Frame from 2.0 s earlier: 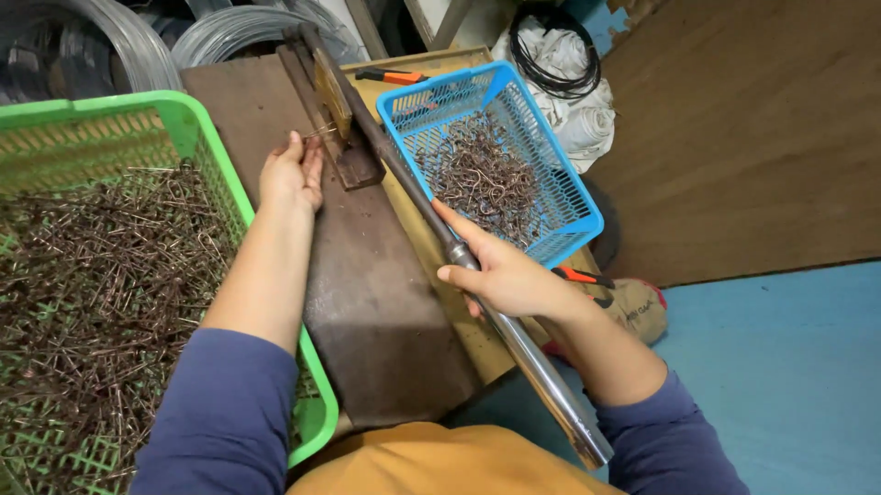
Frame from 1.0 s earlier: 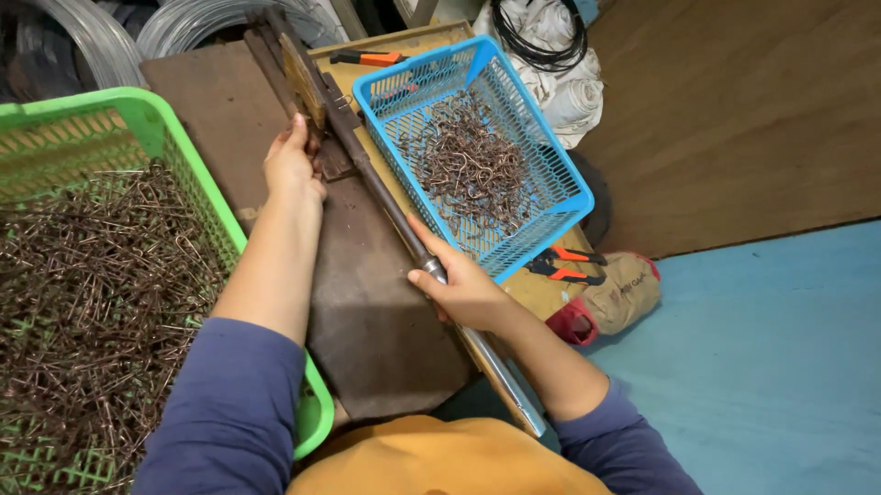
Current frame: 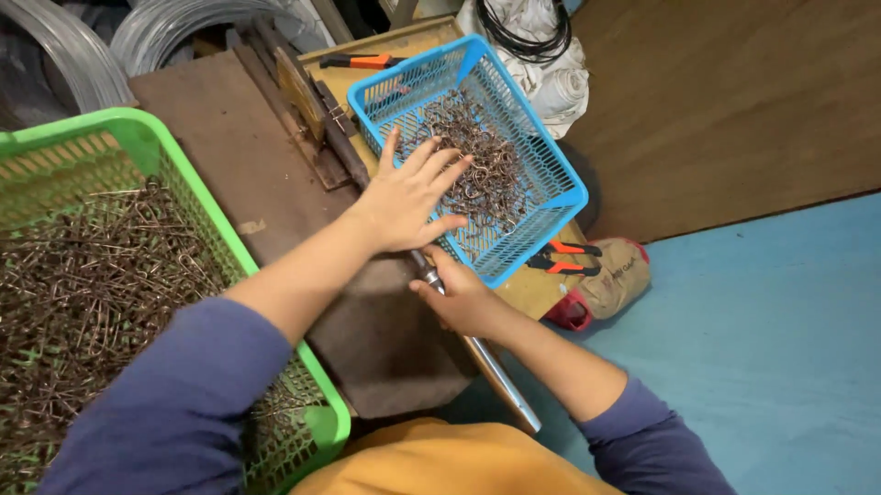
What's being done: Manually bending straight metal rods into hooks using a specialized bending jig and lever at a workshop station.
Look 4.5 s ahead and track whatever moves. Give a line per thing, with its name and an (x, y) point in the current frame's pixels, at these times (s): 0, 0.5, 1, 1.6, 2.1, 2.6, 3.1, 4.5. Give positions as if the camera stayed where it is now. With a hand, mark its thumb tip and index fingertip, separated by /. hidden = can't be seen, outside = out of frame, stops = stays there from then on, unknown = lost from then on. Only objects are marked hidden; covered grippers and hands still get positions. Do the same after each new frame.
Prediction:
long steel bending lever with chrome handle: (429, 275) (422, 277) (420, 279) (421, 280) (419, 277) (421, 275) (425, 278) (445, 262)
small bunch of copper-colored rods: (303, 132) (303, 132) (303, 132) (303, 132) (303, 132) (295, 125) (296, 128) (300, 153)
left hand: (471, 223)/(466, 162) (464, 220)/(457, 175) (458, 214)/(456, 170) (457, 212)/(453, 162) (455, 217)/(454, 168) (302, 134)/(285, 134) (295, 133)/(286, 133) (299, 155)/(292, 151)
right hand: (413, 288)/(415, 251) (406, 287)/(409, 250) (416, 292)/(416, 267) (406, 279)/(404, 258) (403, 277)/(399, 254) (402, 290)/(409, 245) (403, 293)/(410, 232) (427, 283)/(435, 204)

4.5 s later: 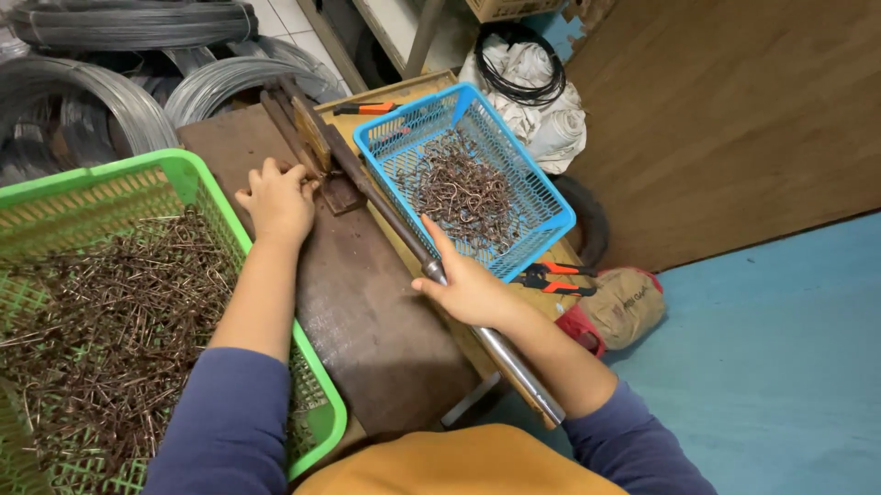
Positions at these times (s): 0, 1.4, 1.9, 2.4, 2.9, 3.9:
long steel bending lever with chrome handle: (434, 269) (417, 288) (418, 291) stops
left hand: (313, 187)/(307, 183) (344, 186)/(308, 102) (288, 270)/(250, 199) (250, 316)/(172, 277) (202, 341)/(212, 301) (118, 342)/(117, 325)
right hand: (418, 287)/(424, 219) (399, 294)/(405, 256) (403, 301)/(410, 250) (406, 302)/(404, 251) (408, 303)/(406, 252) (405, 296)/(405, 244)

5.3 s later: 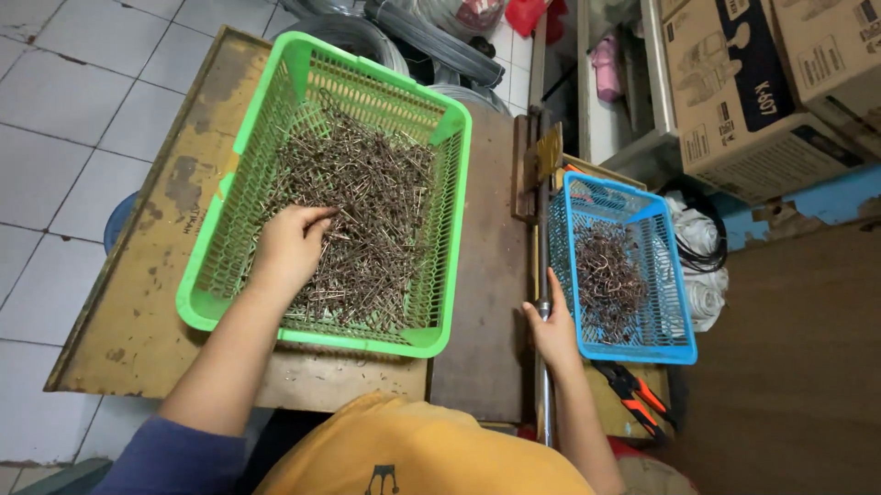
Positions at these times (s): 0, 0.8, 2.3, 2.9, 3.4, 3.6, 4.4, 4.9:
long steel bending lever with chrome handle: (544, 307) (542, 306) (616, 252) (578, 284) (558, 297) (558, 297) (549, 294) (543, 302)
small bunch of copper-colored rods: (332, 217) (377, 204) (497, 166) (517, 169) (515, 169) (515, 170) (538, 166) (538, 166)
left hand: (328, 221)/(333, 213) (370, 209)/(378, 198) (482, 164)/(492, 169) (512, 180)/(513, 167) (513, 172)/(512, 166) (514, 172)/(512, 165) (519, 171)/(532, 132) (589, 291)/(608, 264)
right hand: (526, 304)/(551, 266) (514, 307)/(550, 263) (594, 257)/(608, 215) (555, 292)/(581, 249) (539, 296)/(560, 259) (543, 295)/(561, 257) (539, 291)/(561, 263) (522, 299)/(548, 282)

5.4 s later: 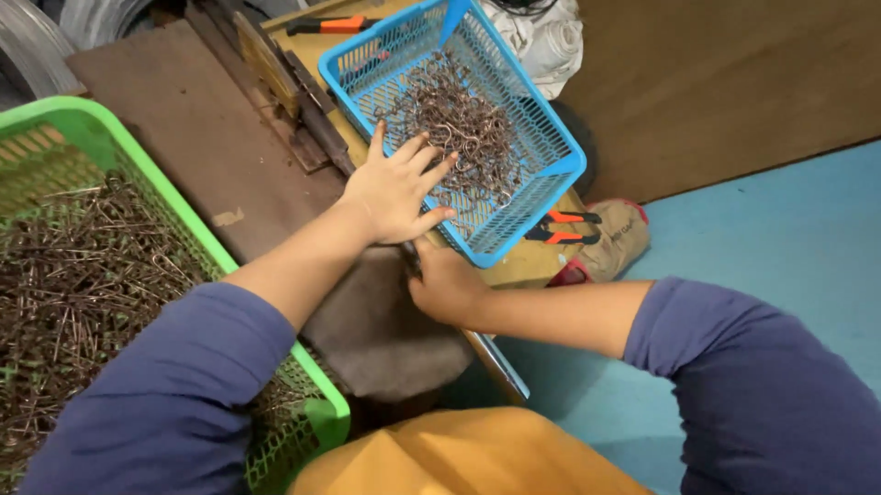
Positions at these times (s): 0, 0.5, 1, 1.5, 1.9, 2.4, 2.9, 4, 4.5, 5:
long steel bending lever with chrome handle: (413, 261) (415, 261) (413, 258) (416, 264) (441, 242) (443, 229) (415, 263) stops
small bunch of copper-colored rods: (275, 113) (275, 113) (275, 113) (266, 112) (266, 119) (281, 157) (254, 175) hidden hidden hidden
left hand: (455, 214)/(453, 160) (459, 215)/(456, 148) (460, 217)/(452, 146) (257, 120)/(250, 111) (255, 115)/(262, 119) (277, 166)/(272, 161) (239, 184)/(241, 180) (330, 284)/(241, 197) (170, 297)/(34, 271) (179, 324)/(123, 288)
right hand: (413, 274)/(416, 252) (410, 262)/(408, 247) (405, 261)/(402, 236) (400, 276)/(405, 206) (427, 270)/(419, 175) (433, 259)/(416, 157) (403, 275)/(404, 216) (405, 276)/(406, 214) (406, 277)/(393, 220) (409, 278)/(396, 218)

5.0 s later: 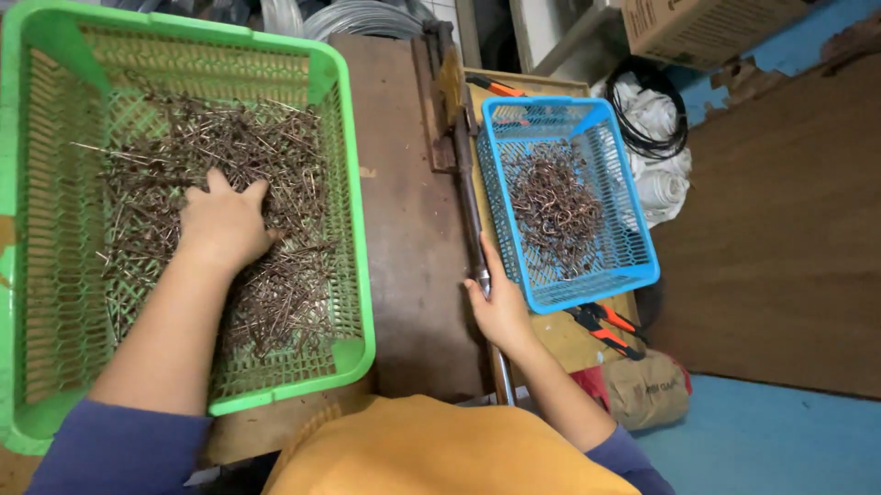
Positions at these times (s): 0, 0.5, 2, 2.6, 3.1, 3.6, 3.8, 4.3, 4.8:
small bunch of copper-colored rods: hidden hidden hidden (254, 165) (268, 181) (270, 183) (265, 176) (281, 195) (281, 213)
left hand: (279, 231)/(260, 186) (259, 208)/(245, 198) (287, 229)/(297, 206) (252, 166)/(256, 141) (283, 192)/(267, 144) (276, 192)/(276, 174) (272, 182)/(264, 167) (283, 210)/(290, 181) (275, 217)/(289, 215)

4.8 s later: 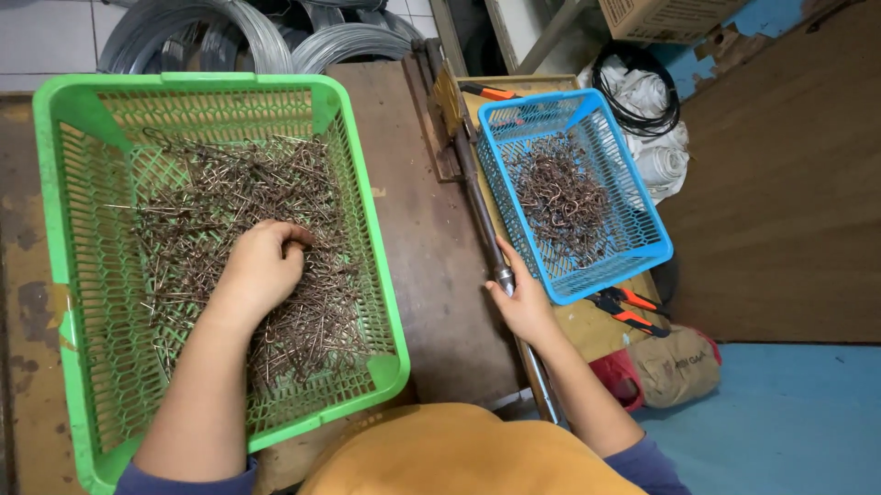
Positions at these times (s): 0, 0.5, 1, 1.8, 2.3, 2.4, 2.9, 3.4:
long steel bending lever with chrome handle: (504, 275) (504, 274) (504, 277) (556, 237) (552, 238) (552, 235) (526, 263) (518, 270)
small bunch of copper-colored rods: (303, 243) (317, 221) (334, 195) (415, 130) (415, 130) (418, 134) (430, 136) (434, 132)
left hand: (298, 248)/(310, 244) (261, 264)/(258, 256) (311, 219)/(314, 199) (392, 142)/(396, 134) (399, 147)/(399, 137) (409, 154)/(410, 142) (430, 149)/(431, 135) (430, 134)/(431, 130)
right hand: (489, 287)/(498, 234) (489, 287)/(498, 232) (492, 289)/(500, 235) (543, 258)/(536, 194) (541, 260)/(535, 198) (542, 258)/(541, 197) (510, 283)/(522, 229) (506, 279)/(511, 228)

